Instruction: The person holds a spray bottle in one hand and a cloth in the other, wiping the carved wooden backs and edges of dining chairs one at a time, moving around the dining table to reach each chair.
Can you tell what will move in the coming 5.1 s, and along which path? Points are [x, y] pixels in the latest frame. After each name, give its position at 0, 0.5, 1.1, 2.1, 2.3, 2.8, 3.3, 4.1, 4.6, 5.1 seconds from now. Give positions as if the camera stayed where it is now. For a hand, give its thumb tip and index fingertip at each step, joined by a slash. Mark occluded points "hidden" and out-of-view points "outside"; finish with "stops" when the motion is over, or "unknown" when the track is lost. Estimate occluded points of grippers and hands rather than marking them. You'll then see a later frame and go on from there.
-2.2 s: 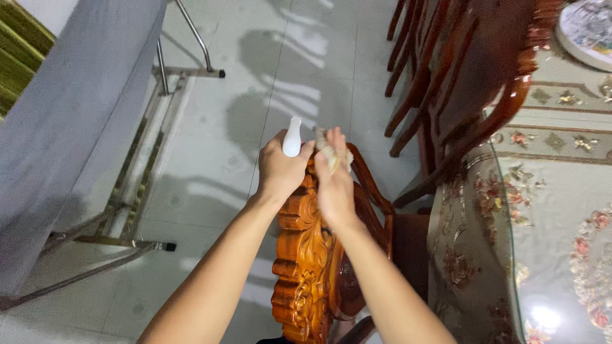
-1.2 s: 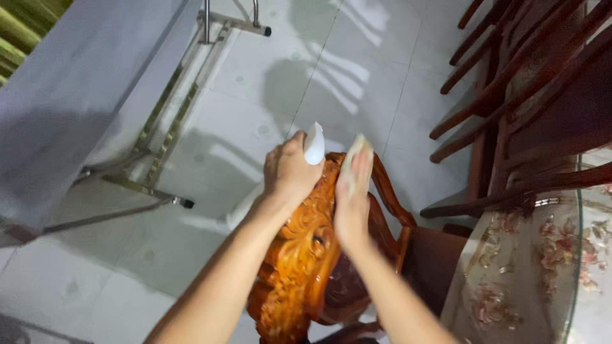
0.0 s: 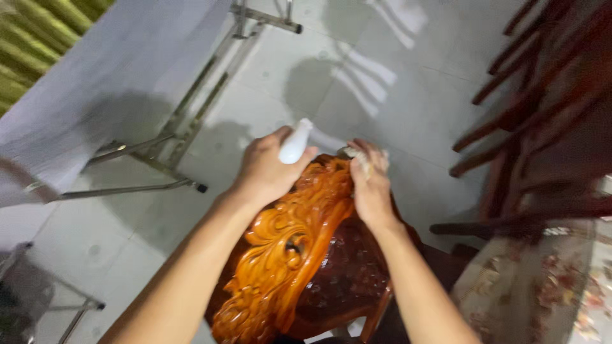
white spray bottle: [295, 145] [308, 156] [335, 170] [356, 169] [357, 172] [326, 168] [294, 186] [281, 181] [268, 168] [284, 176]
beige cleaning cloth: [367, 157] [381, 159] [423, 248] [375, 255] [400, 202] [361, 218] [333, 224] [377, 225] [368, 224] [388, 217]
left hand: [314, 148]/[298, 140] [328, 160]/[310, 156] [360, 173]/[343, 162] [376, 178]/[350, 164] [377, 181]/[351, 166] [350, 175]/[330, 163] [318, 187]/[306, 177] [305, 184]/[291, 175] [297, 171]/[286, 167] [317, 185]/[308, 181]
right hand: [356, 165]/[352, 149] [383, 165]/[381, 153] [433, 228]/[420, 228] [343, 273]/[361, 240] [378, 214]/[394, 198] [336, 247]/[362, 210] [304, 260]/[324, 222] [368, 228]/[380, 214] [368, 223]/[379, 209] [376, 214]/[386, 193]

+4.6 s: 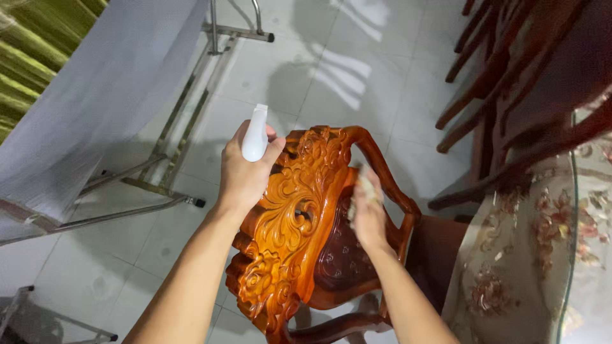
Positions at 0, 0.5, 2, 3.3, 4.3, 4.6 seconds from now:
white spray bottle: [255, 138] [270, 138] [371, 156] [323, 155] [226, 235] [219, 228]
beige cleaning cloth: [362, 194] [378, 178] [435, 256] [340, 297] [290, 281] [282, 246]
left hand: [283, 137]/[272, 135] [303, 143]/[294, 141] [403, 163]/[390, 156] [346, 159]/[338, 151] [244, 221]/[245, 223] [239, 218]/[236, 217]
right hand: [362, 191]/[370, 179] [366, 176]/[374, 156] [433, 269]/[418, 263] [316, 330]/[339, 273] [266, 317]/[284, 269] [255, 287]/[270, 239]

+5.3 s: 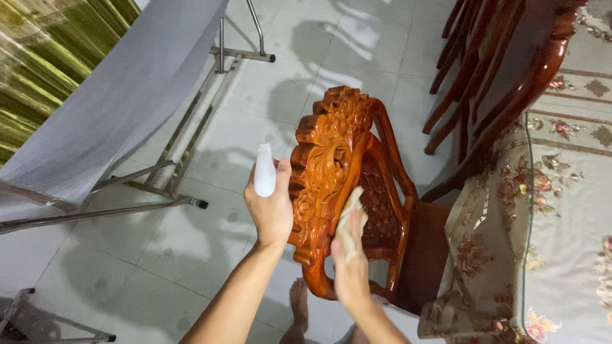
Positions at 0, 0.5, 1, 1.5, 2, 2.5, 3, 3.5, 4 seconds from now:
white spray bottle: [265, 174] [278, 176] [275, 173] [268, 169] [273, 169] [250, 168] [218, 161] [215, 161] [248, 168]
beige cleaning cloth: [350, 220] [386, 142] [376, 161] [351, 250] [355, 250] [350, 253] [374, 249] [370, 257] [342, 267]
left hand: [284, 163]/[283, 170] [299, 164]/[297, 173] [297, 162]/[295, 167] [289, 160]/[287, 164] [291, 159]/[291, 167] [269, 156]/[268, 163] [237, 152]/[239, 156] [235, 155]/[233, 151] [265, 157]/[266, 164]
right hand: [338, 239]/[351, 210] [375, 150]/[389, 133] [363, 169]/[377, 150] [336, 273]/[348, 243] [359, 253]/[355, 266] [349, 242]/[353, 254] [363, 225]/[361, 238] [372, 233]/[366, 233] [353, 247]/[347, 248]

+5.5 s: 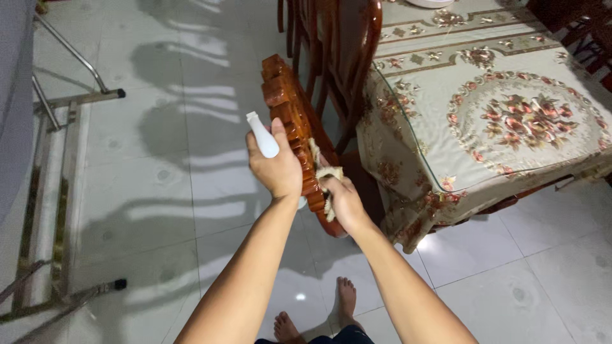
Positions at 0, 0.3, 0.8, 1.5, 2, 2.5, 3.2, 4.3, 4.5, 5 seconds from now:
white spray bottle: [264, 139] [262, 144] [259, 146] [235, 153] [216, 161] [209, 166] [210, 166] [222, 111] [214, 86] [200, 103]
beige cleaning cloth: [325, 178] [334, 222] [343, 237] [332, 243] [348, 236] [331, 237] [333, 203] [287, 101] [275, 84] [246, 102]
left hand: [276, 121]/[272, 131] [275, 128]/[272, 138] [272, 129]/[268, 139] [249, 134]/[249, 144] [234, 143]/[230, 151] [227, 147]/[218, 152] [228, 148]/[218, 152] [242, 93]/[239, 104] [236, 74]/[237, 89] [221, 98]/[209, 109]
right hand: [323, 183]/[313, 183] [337, 245]/[333, 217] [345, 237]/[347, 245] [341, 222]/[336, 222] [339, 220]/[333, 227] [326, 227]/[326, 235] [329, 191]/[323, 194] [287, 125]/[282, 95] [270, 92]/[268, 73] [240, 118]/[238, 97]

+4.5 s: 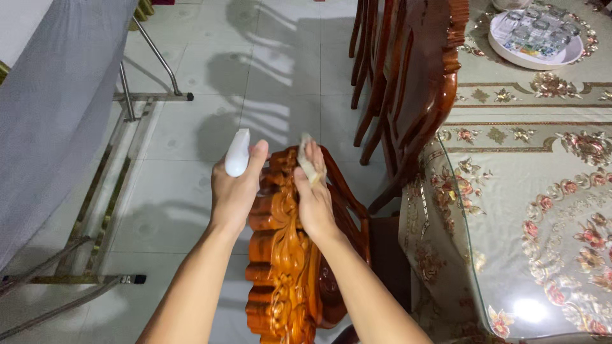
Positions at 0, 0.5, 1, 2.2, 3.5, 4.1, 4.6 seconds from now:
white spray bottle: [237, 156] [225, 162] [205, 170] [181, 179] [188, 159] [207, 125] [216, 113]
beige cleaning cloth: [308, 161] [269, 176] [326, 199] [335, 216] [343, 257] [342, 247] [311, 206]
left hand: [263, 147]/[263, 159] [247, 161]/[234, 168] [228, 165]/[218, 174] [209, 178]/[197, 173] [221, 160]/[207, 173] [237, 133]/[227, 137] [246, 123]/[229, 126]
right hand: [298, 172]/[305, 144] [255, 197]/[264, 166] [317, 177]/[313, 193] [331, 194]/[325, 196] [331, 259]/[342, 246] [332, 248]/[330, 246] [302, 225]/[306, 219]

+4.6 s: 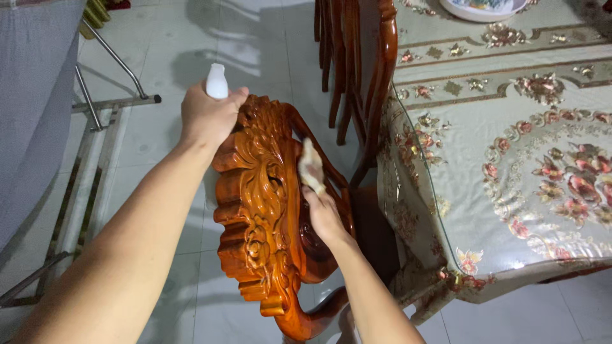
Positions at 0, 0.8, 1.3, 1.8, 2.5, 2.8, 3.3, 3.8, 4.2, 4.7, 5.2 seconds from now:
white spray bottle: [217, 83] [248, 82] [239, 77] [141, 100] [157, 90] [175, 96] [196, 90] [196, 169] [179, 215] [142, 217] [121, 223]
beige cleaning cloth: [311, 167] [298, 156] [222, 183] [169, 208] [235, 132] [281, 163] [290, 184] [276, 152] [249, 176] [219, 228] [268, 226]
left hand: [246, 89]/[229, 95] [278, 95]/[256, 92] [263, 93]/[240, 83] [164, 99]/[153, 108] [182, 92]/[172, 98] [201, 98]/[193, 103] [223, 91]/[210, 98] [216, 155]/[209, 149] [198, 198]/[199, 188] [162, 196]/[158, 194] [140, 210]/[146, 208]
right hand: [305, 183]/[308, 182] [296, 171]/[299, 176] [208, 238]/[224, 191] [148, 230]/[175, 193] [224, 144]/[228, 131] [272, 159]/[281, 146] [284, 191]/[283, 189] [271, 175]/[275, 147] [243, 199]/[245, 166] [206, 254]/[218, 215] [261, 234]/[265, 213]

